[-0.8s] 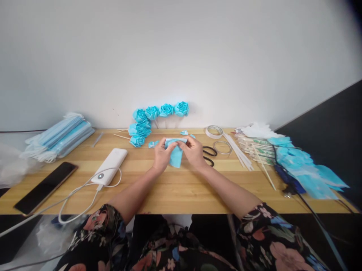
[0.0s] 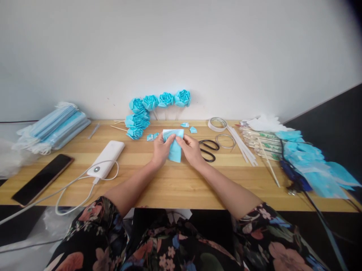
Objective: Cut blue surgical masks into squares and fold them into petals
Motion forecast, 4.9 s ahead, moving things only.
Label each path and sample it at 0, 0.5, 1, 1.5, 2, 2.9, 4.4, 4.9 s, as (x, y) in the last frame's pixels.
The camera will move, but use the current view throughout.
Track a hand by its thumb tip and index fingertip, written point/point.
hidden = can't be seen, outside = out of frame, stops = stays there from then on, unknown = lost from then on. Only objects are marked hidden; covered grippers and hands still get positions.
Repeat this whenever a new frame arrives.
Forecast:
blue mask fabric piece: (174, 145) (171, 141) (166, 138) (157, 132) (160, 132) (152, 128) (158, 131) (157, 131)
black-handled scissors: (206, 148) (206, 148) (206, 148) (206, 148) (195, 148) (175, 161) (172, 163) (173, 163)
left hand: (176, 134)/(172, 137) (170, 130)/(168, 135) (164, 127)/(163, 131) (152, 119)/(152, 123) (153, 121)/(154, 125) (143, 121)/(146, 120) (148, 122)/(151, 122) (148, 122)/(151, 123)
right hand: (177, 137)/(183, 146) (183, 133)/(179, 144) (176, 138)/(176, 150) (174, 149)/(177, 154) (203, 152)/(199, 146) (179, 150)/(167, 157) (176, 150)/(164, 159) (175, 151)/(166, 160)

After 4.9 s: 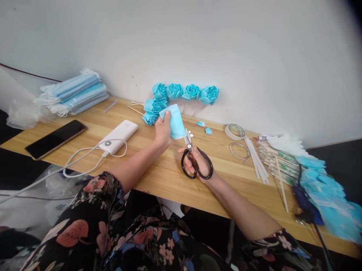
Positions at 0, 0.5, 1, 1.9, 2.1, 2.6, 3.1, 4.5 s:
left hand: (168, 110)/(171, 111) (167, 111)/(171, 112) (169, 111)/(172, 113) (172, 112)/(174, 114) (171, 113)/(174, 114) (170, 112)/(174, 113) (174, 113)/(176, 116) (175, 111)/(177, 116)
right hand: (193, 145)/(179, 152) (193, 145)/(178, 149) (198, 145)/(181, 145) (196, 144)/(183, 145) (196, 144)/(183, 143) (199, 144)/(182, 145) (202, 143)/(186, 156) (199, 144)/(190, 159)

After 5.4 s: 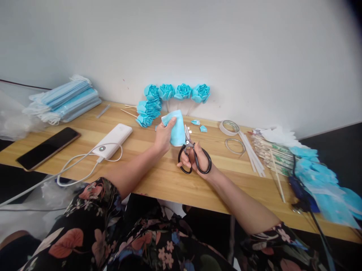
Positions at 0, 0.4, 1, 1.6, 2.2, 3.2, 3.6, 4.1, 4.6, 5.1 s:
blue mask fabric piece: (176, 128) (178, 129) (177, 129) (177, 129) (180, 132) (180, 131) (181, 133) stops
left hand: (177, 116)/(176, 121) (178, 117)/(176, 121) (178, 116)/(176, 121) (178, 116)/(175, 121) (182, 120)/(180, 124) (182, 119)/(181, 124) (185, 122)/(182, 126) stops
right hand: (198, 141)/(180, 150) (197, 140)/(178, 140) (195, 140)/(180, 140) (198, 140)/(179, 142) (198, 139)/(180, 140) (196, 139)/(181, 137) (199, 139)/(180, 139) (199, 139)/(181, 139) (199, 138)/(181, 141) (199, 138)/(184, 142)

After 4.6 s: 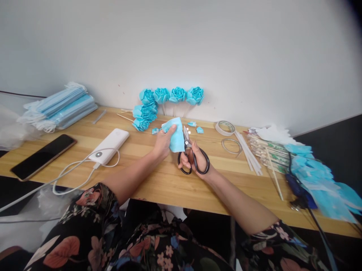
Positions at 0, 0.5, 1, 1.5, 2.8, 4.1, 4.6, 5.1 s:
blue mask fabric piece: (176, 135) (178, 136) (177, 136) (177, 136) (179, 138) (180, 139) stops
left hand: (178, 124)/(176, 127) (180, 124)/(178, 129) (179, 124)/(177, 129) (179, 124)/(178, 128) (182, 127)/(181, 133) (183, 128)/(182, 133) (184, 129)/(182, 134) (186, 130)/(187, 135)
right hand: (194, 140)/(177, 143) (194, 140)/(180, 145) (194, 139)/(182, 145) (192, 140)/(180, 142) (198, 138)/(187, 152) (199, 137)/(185, 151) (200, 137)/(186, 152) (200, 136)/(190, 150)

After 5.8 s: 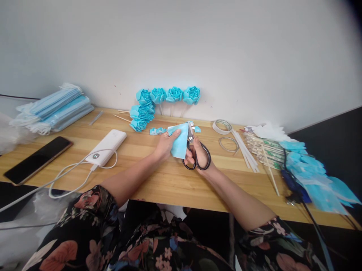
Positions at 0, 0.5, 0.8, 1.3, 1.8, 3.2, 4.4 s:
blue mask fabric piece: (179, 140) (174, 135) (172, 134) (181, 144) (186, 135) (189, 130) (185, 132)
black-handled scissors: (195, 149) (211, 139) (206, 147) (217, 153) stops
left hand: (183, 129)/(183, 135) (177, 124)/(174, 128) (175, 123)/(173, 126) (188, 134)/(184, 136) (187, 134)/(181, 139) (179, 126)/(176, 130) (178, 125)/(176, 131)
right hand: (197, 135)/(189, 150) (219, 125)/(196, 124) (202, 149)/(204, 133) (191, 140)/(189, 125) (193, 124)/(194, 128) (204, 123)/(204, 130) (198, 124)/(195, 124)

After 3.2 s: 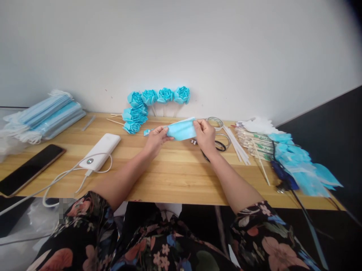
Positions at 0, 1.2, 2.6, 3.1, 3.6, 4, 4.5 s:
right hand: (195, 121)/(195, 129) (189, 123)/(186, 123) (189, 130)/(186, 122) (190, 127)/(188, 119) (189, 127)/(188, 125) (190, 124)/(190, 128) (188, 125)/(185, 120)

